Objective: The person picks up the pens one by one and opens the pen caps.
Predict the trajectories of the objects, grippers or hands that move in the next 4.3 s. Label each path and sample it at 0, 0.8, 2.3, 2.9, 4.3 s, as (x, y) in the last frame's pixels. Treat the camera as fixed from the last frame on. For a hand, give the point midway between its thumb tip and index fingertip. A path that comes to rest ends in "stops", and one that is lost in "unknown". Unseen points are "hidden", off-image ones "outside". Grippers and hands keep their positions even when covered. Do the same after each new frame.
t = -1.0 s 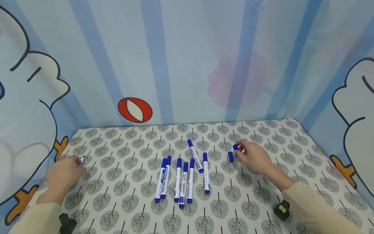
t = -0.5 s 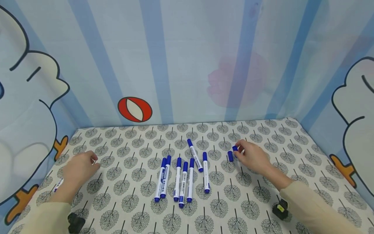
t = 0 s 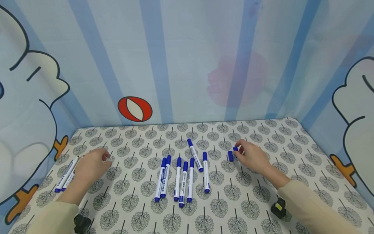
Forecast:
left hand: (116, 158) (130, 160) (134, 162) (143, 162) (162, 171)
right hand: (231, 148) (232, 151) (231, 149) (233, 146) (218, 152)

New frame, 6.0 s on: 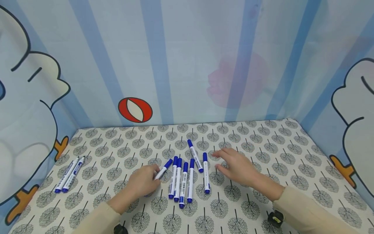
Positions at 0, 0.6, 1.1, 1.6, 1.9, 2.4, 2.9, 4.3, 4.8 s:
white marker pen: (159, 174) (156, 171) (161, 167) (169, 166) (175, 166) (185, 167) (189, 168) stops
blue marker cap: (168, 164) (168, 162) (173, 160) (183, 160) (189, 162) (197, 164) (203, 166) (208, 166) (209, 166)
left hand: (161, 173) (156, 169) (159, 165) (167, 164) (171, 164) (179, 164) (184, 165) stops
right hand: (212, 157) (211, 156) (211, 156) (208, 156) (204, 156) (199, 159) (197, 163) (200, 164) (201, 164)

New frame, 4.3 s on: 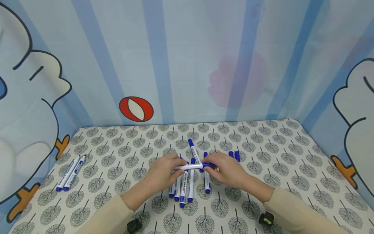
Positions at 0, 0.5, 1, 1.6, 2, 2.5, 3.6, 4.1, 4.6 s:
white marker pen: (192, 167) (192, 167) (173, 165) (165, 163) (157, 164) (145, 160) (117, 153) (107, 151) (96, 152)
blue marker cap: (209, 166) (210, 166) (226, 159) (227, 157) (229, 156) stops
left hand: (186, 164) (186, 164) (171, 161) (163, 161) (156, 161) (146, 158) (121, 153) (112, 151) (101, 154)
right hand: (201, 163) (202, 163) (216, 157) (219, 155) (222, 154) stops

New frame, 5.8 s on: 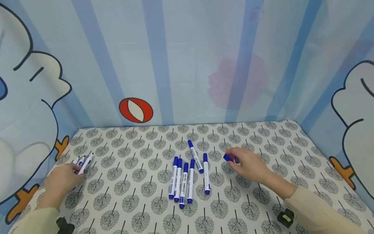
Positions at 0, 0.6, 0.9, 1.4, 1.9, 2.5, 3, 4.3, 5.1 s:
blue marker cap: (227, 158) (226, 159) (227, 159) (227, 160) (229, 157) (233, 154) (238, 151) (243, 154) (242, 155)
left hand: (88, 170) (89, 172) (89, 172) (89, 171) (90, 166) (105, 161) (120, 158) (153, 164) (162, 168)
right hand: (223, 156) (222, 157) (222, 157) (222, 158) (223, 156) (228, 153) (233, 150) (238, 152) (238, 151)

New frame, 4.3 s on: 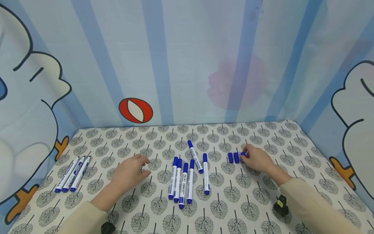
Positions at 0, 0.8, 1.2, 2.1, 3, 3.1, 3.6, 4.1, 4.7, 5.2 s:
white marker pen: (173, 178) (173, 178) (173, 178) (173, 178) (171, 176) (171, 176) (168, 175) (163, 170) (161, 164) (165, 162)
left hand: (152, 164) (162, 168) (164, 168) (173, 169) (172, 173) (172, 173) (169, 172) (164, 168) (161, 163) (164, 161)
right hand: (238, 152) (237, 152) (238, 150) (235, 145) (222, 149) (221, 149) (219, 151) (218, 152) (216, 152) (212, 153)

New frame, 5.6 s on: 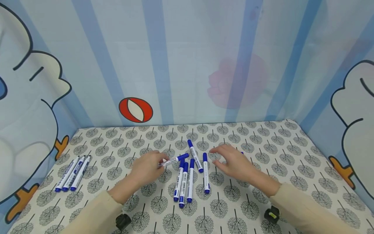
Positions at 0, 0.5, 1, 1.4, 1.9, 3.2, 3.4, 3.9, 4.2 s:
white marker pen: (169, 162) (179, 163) (188, 165) (191, 165) (192, 165) (192, 166) (192, 166) (169, 163) (164, 163)
blue marker cap: (183, 157) (193, 159) (202, 162) (206, 163) (208, 163) (208, 165) (208, 165) (226, 161) (227, 161)
left hand: (167, 160) (175, 161) (184, 162) (188, 162) (189, 163) (188, 164) (188, 164) (168, 160) (164, 161)
right hand: (209, 154) (203, 156) (200, 158) (200, 160) (201, 161) (201, 163) (201, 163) (218, 160) (219, 159)

